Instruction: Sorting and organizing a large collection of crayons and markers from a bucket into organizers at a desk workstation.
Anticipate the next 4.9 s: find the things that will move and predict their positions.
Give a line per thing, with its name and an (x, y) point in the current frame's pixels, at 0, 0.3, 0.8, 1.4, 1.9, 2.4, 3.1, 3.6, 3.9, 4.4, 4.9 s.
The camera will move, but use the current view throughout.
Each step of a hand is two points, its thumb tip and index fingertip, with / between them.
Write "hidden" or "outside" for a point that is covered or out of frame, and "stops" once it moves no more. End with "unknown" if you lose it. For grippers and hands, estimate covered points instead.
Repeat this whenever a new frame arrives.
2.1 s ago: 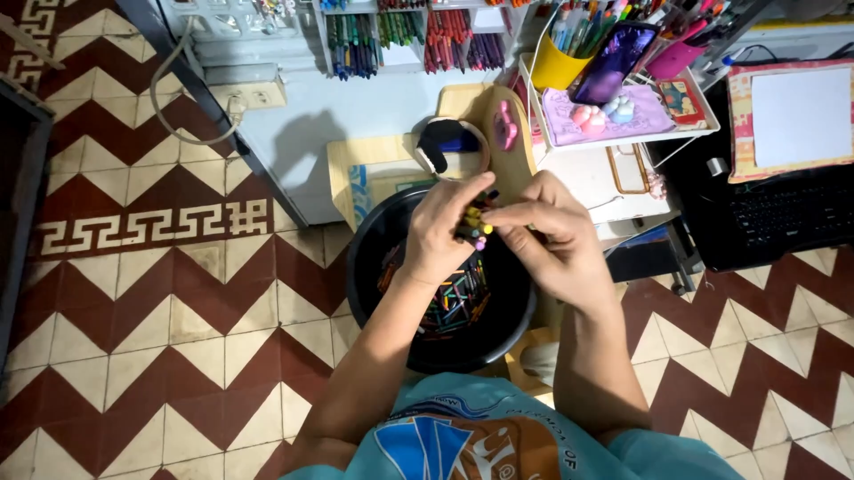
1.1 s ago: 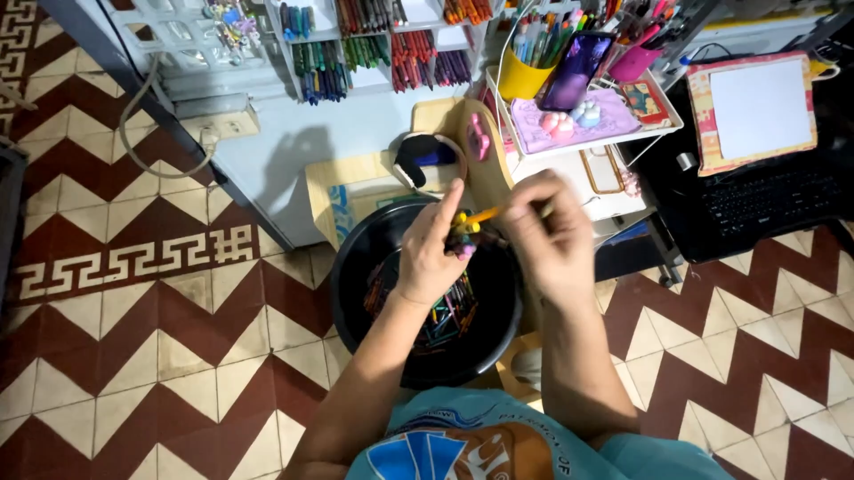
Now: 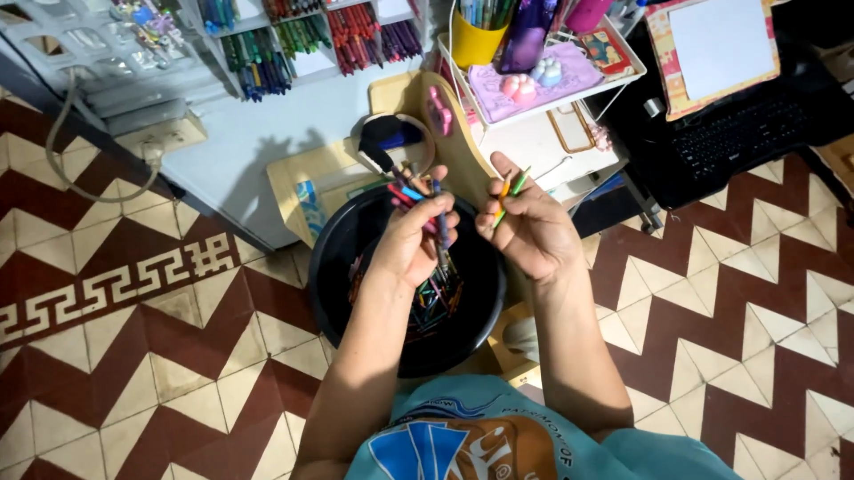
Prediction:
bunch of assorted crayons and pencils: (422, 203) (433, 204) (460, 201) (482, 183) (523, 151) (554, 108) (579, 81) (572, 69) (569, 65) (573, 67) (512, 144)
orange and green pencil pair: (510, 193) (509, 198) (509, 198) (518, 189) (570, 147) (604, 95) outside outside hidden hidden hidden
red colored pencil: (400, 195) (420, 194) (455, 195) (485, 183) (506, 141) (538, 97) (563, 76) (578, 64) (573, 60) (570, 53) (510, 131)
light blue pencil: (412, 193) (432, 196) (467, 196) (497, 165) (520, 140) (552, 98) hidden hidden hidden hidden hidden
left hand: (441, 200)/(441, 171) (465, 212)/(453, 182) (494, 203)/(483, 196) (520, 191)/(503, 173) (554, 141)/(535, 134) (585, 91)/(568, 90) (604, 93)/(589, 87) (597, 80)/(582, 74) (593, 76)/(579, 73) (597, 66)/(591, 69) (534, 148)/(530, 148)
right hand: (509, 201)/(497, 160) (504, 206)/(496, 170) (509, 212)/(502, 181) (523, 204)/(530, 179) (583, 159)/(596, 146) (607, 104)/(624, 88) outside outside outside (607, 16)/(596, 11) (541, 82)/(501, 91)

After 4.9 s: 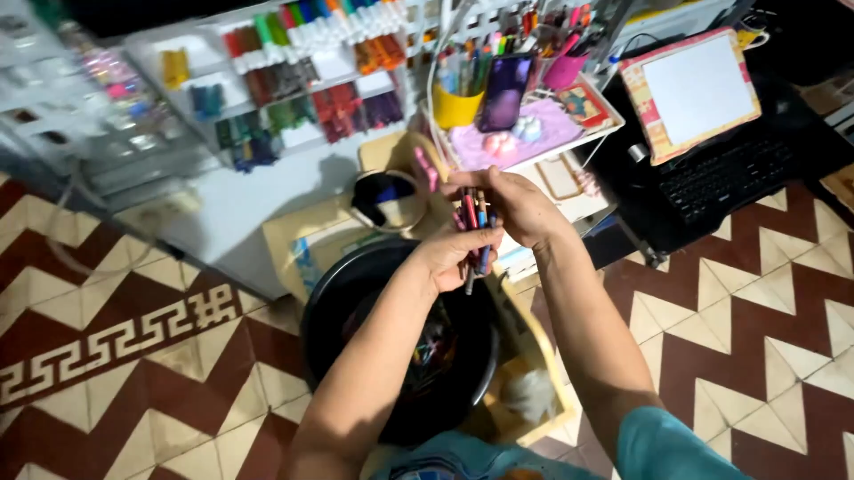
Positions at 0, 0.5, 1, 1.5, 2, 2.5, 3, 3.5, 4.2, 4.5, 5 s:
bunch of assorted crayons and pencils: (475, 224) (386, 309) (370, 309) (377, 302) (387, 310) (420, 301) (434, 316) (456, 288) (550, 177) (578, 153) (576, 122)
red colored pencil: (471, 212) (384, 292) (370, 295) (385, 301) (401, 316) (468, 292) (479, 320) (498, 288) (598, 134) (610, 72) (580, 33)
left hand: (495, 228)/(494, 226) (409, 311)/(403, 309) (394, 322)/(390, 314) (406, 317)/(396, 288) (419, 335)/(408, 301) (440, 298)/(446, 296) (458, 321)/(452, 312) (482, 297)/(482, 289) (572, 175)/(565, 173) (599, 152)/(589, 150) (598, 121)/(586, 121)
right hand: (492, 169)/(458, 176) (383, 269)/(367, 277) (402, 268)/(383, 259) (402, 295)/(397, 274) (414, 293)/(415, 283) (501, 285)/(500, 269) (500, 303)/(502, 288) (515, 283)/(519, 264) (622, 133)/(622, 126) (633, 73)/(633, 67) (598, 26)/(599, 18)

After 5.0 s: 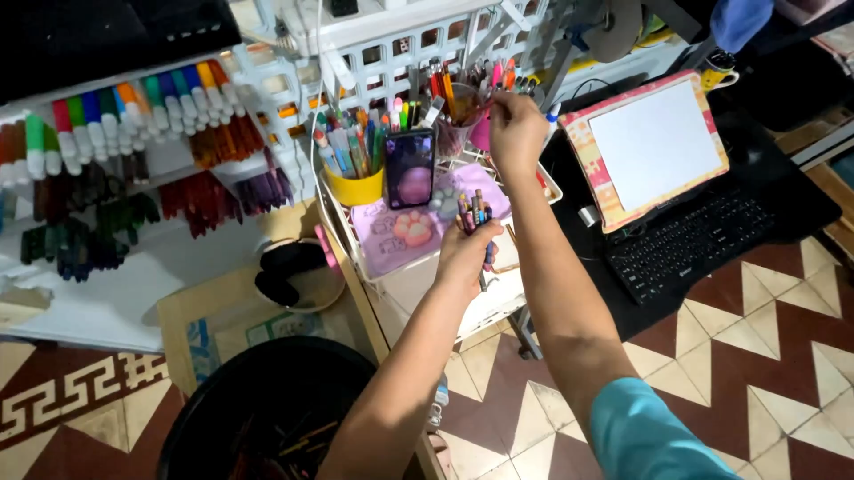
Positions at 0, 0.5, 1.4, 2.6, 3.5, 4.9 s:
bunch of assorted crayons and pencils: (475, 221) (465, 219) (365, 317) outside outside outside
tan brown crayon: hidden hidden (377, 289) outside outside outside
left hand: (500, 222)/(488, 221) (489, 221)/(478, 222) (380, 327)/(389, 301) outside outside outside
right hand: (497, 105)/(497, 95) (479, 119)/(465, 106) (410, 298)/(398, 287) outside outside outside

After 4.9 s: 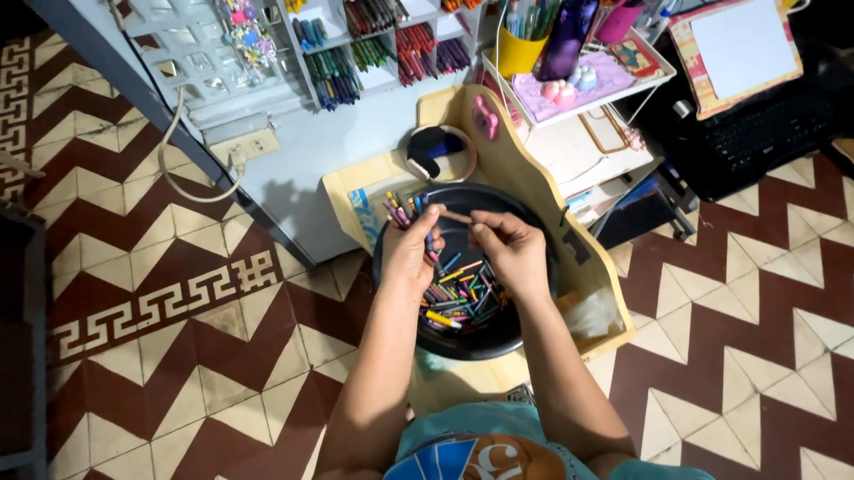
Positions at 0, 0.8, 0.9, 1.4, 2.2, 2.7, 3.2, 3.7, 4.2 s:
bunch of assorted crayons and pencils: (410, 215) (406, 154) (402, 152) (399, 139) (403, 133) (393, 122) (358, 94) (352, 96) (350, 90)
tan brown crayon: (455, 216) (430, 115) (425, 112) (422, 98) (423, 89) (409, 75) (367, 6) outside outside
left hand: (436, 209)/(430, 205) (418, 145)/(421, 141) (416, 142)/(416, 137) (412, 128)/(411, 123) (411, 118)/(408, 112) (406, 115)/(407, 109) (370, 84)/(375, 83) (365, 89)/(369, 87) (365, 83)/(355, 73)
right hand: (478, 225)/(475, 216) (453, 133)/(453, 125) (444, 125)/(444, 118) (445, 109)/(443, 103) (440, 113)/(442, 106) (428, 101)/(430, 93) (373, 19)/(377, 15) (352, 2)/outside (357, 4)/outside

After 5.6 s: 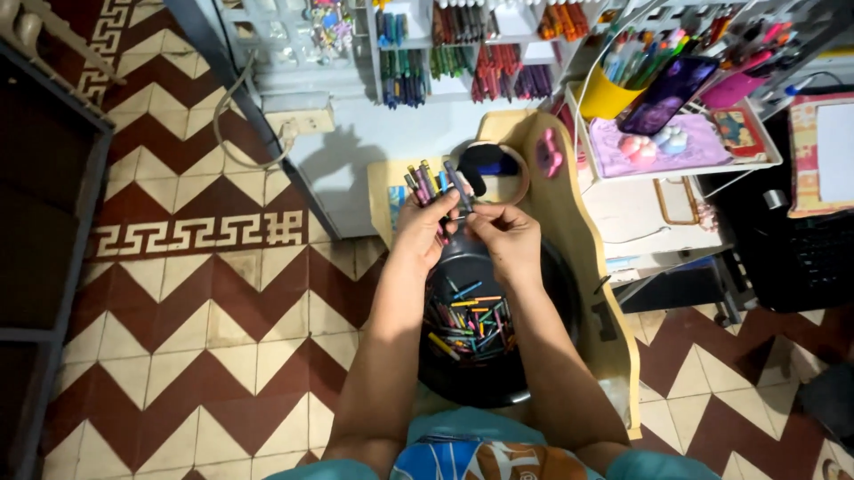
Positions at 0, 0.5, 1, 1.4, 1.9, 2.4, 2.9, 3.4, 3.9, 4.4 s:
bunch of assorted crayons and pencils: (430, 191) (405, 189) (382, 154) (371, 145) (361, 148) (393, 158) (456, 195) (531, 219) (623, 208) (702, 161)
dark blue crayon: (456, 187) (430, 185) (405, 136) (396, 104) (389, 88) hidden hidden hidden hidden hidden
light blue pencil: (443, 181) (418, 180) (393, 147) (380, 138) (372, 142) (411, 157) (490, 197) (563, 230) (662, 222) (777, 138)
yellow-green crayon: hidden hidden hidden hidden hidden (397, 147) (465, 184) (546, 211) (637, 205) (712, 158)
left hand: (456, 193)/(456, 188) (430, 187)/(434, 187) (404, 153)/(400, 151) (394, 145)/(387, 140) (384, 147)/(378, 142) (415, 167)/(417, 160) (480, 208)/(480, 196) (553, 238)/(553, 232) (642, 229)/(640, 227) (720, 180)/(718, 173)
right hand: (473, 217)/(475, 210) (439, 218)/(438, 203) (414, 154)/(415, 148) (396, 111)/(398, 107) (392, 94)/(395, 92) (417, 139)/(407, 146) (503, 175)/(494, 174) (571, 214)/(568, 202) (672, 217)/(674, 208) (799, 138)/(807, 134)

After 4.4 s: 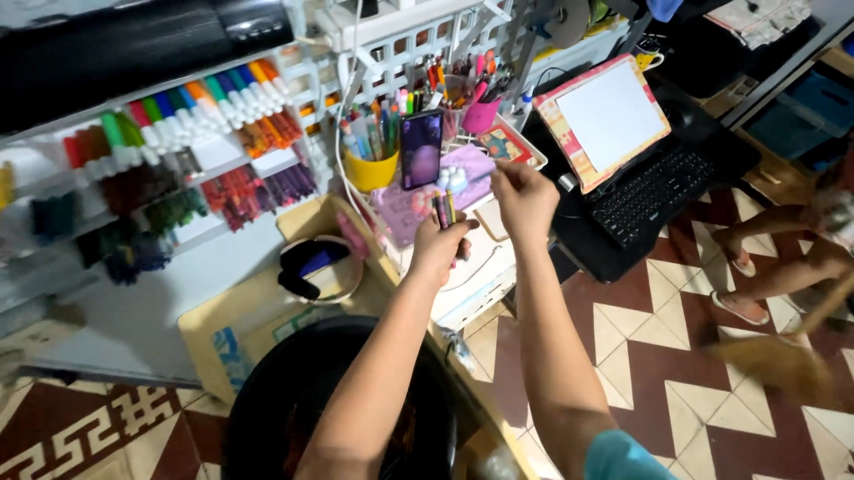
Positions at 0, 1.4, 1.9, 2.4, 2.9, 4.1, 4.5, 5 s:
bunch of assorted crayons and pencils: (444, 212) (441, 204) (327, 316) (159, 426) outside (114, 403) (144, 356) (149, 286)
yellow-green crayon: (451, 207) (451, 192) (353, 302) (198, 392) (133, 443) (137, 378) (169, 334) (160, 232)
left hand: (467, 223)/(464, 216) (465, 214)/(468, 213) (353, 321)/(359, 310) (191, 426)/(213, 401) (118, 479)/(153, 462) (145, 388)/(152, 389) (172, 340)/(177, 346) (175, 275)/(178, 280)
right hand: (495, 171)/(500, 163) (462, 178)/(454, 168) (360, 284)/(359, 257) (209, 363)/(202, 340) (139, 416)/(133, 394) (178, 417)/(174, 393) (196, 362)/(197, 348) (183, 250)/(191, 249)

